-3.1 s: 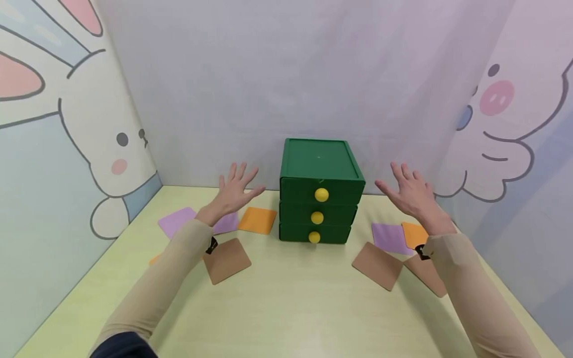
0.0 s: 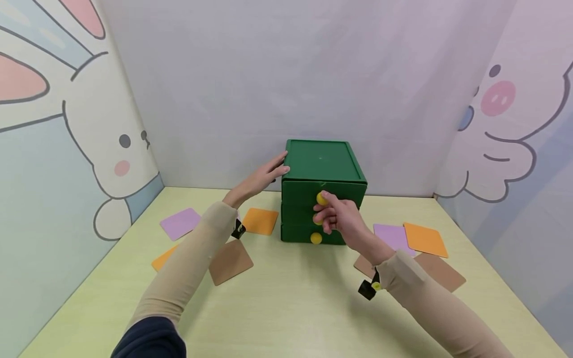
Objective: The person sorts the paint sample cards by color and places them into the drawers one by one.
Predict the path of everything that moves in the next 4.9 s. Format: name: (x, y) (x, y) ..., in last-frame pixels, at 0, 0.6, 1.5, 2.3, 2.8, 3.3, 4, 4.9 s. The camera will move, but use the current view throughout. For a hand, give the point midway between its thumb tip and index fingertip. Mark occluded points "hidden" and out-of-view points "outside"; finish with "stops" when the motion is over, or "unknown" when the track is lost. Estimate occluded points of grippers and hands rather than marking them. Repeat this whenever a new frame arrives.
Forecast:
green top drawer with yellow knob: (323, 195) (323, 197) (325, 202) (326, 205) (326, 209) (326, 213) (327, 219) (328, 227)
right hand: (319, 203) (320, 205) (321, 212) (322, 216) (323, 221) (323, 227) (324, 234) (326, 246)

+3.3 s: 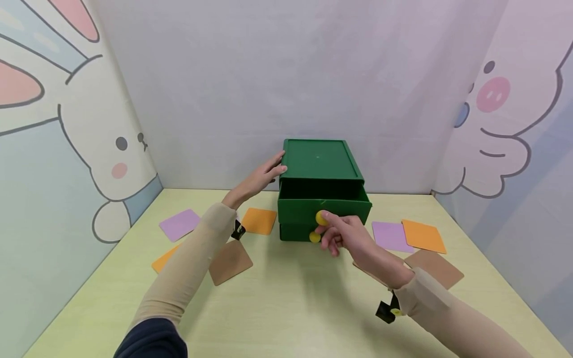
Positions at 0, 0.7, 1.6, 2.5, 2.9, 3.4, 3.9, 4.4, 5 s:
green top drawer with yellow knob: (323, 212) (324, 218) (325, 226) stops
brown paint sample card: (376, 266) (376, 266) (376, 266) (376, 266) (380, 264) (377, 265) (374, 263) (375, 263) (391, 234)
right hand: (320, 226) (321, 233) (323, 245) (368, 266) (377, 267) (376, 267) (378, 267) (380, 267) (396, 244)

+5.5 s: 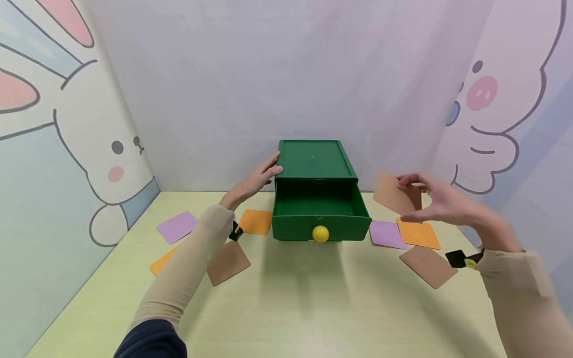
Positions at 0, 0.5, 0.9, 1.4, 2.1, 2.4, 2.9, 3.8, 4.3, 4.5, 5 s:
brown paint sample card: (397, 196) (357, 190) (342, 192) (337, 198) (327, 209) stops
brown paint sample card: (429, 266) (429, 266) (429, 266) (429, 266) (429, 266) (429, 266) (427, 265) (419, 262) (409, 247) (407, 239) (402, 218)
right hand: (404, 204) (363, 196) (347, 194) (345, 193) (404, 225) (428, 256) (432, 269) (425, 269) (414, 252) (411, 242) (406, 221)

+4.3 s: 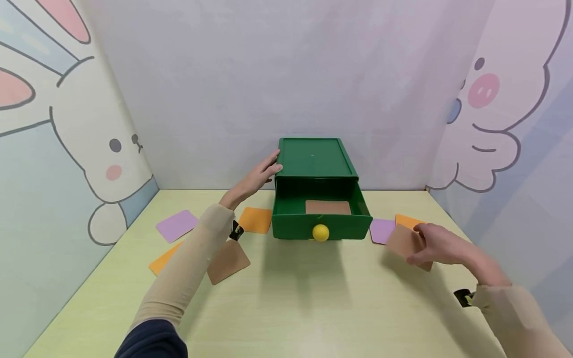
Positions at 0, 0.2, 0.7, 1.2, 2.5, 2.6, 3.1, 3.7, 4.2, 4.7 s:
brown paint sample card: (409, 247) (407, 238) (402, 218) (395, 200) (336, 192) (335, 193) (332, 206) stops
right hand: (414, 251) (411, 241) (406, 220) (399, 201) (339, 190) (339, 190) (339, 188) (350, 160) unknown

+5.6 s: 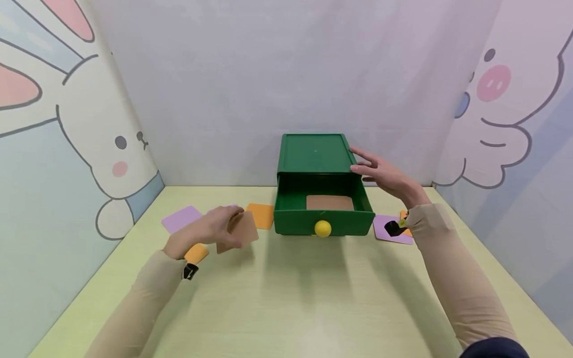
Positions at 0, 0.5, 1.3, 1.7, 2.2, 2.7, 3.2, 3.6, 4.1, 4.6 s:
brown paint sample card: (236, 232) (243, 206) (275, 183) (296, 182) (310, 188) (311, 191) (307, 202) stops
left hand: (240, 230) (246, 203) (279, 185) (300, 185) (314, 193) (315, 197) (318, 195) (332, 243) (335, 238) (336, 235)

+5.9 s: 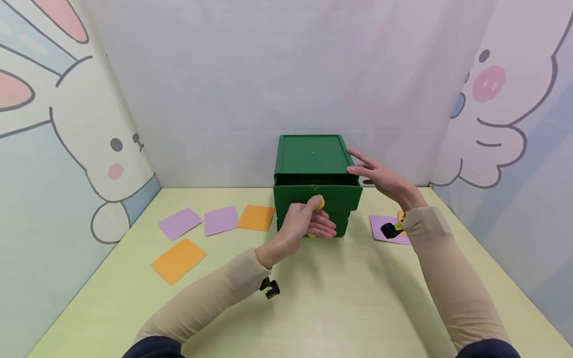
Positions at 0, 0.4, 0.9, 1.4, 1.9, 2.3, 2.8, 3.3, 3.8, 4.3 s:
green middle drawer with yellow knob: (313, 215) (313, 215) (313, 215) (313, 215) (313, 215) (314, 210) (315, 212) (316, 219) (317, 229) (318, 241)
left hand: (328, 210) (327, 203) (326, 197) (326, 195) (326, 215) (320, 221) (322, 219) (323, 229) (325, 242) (327, 258)

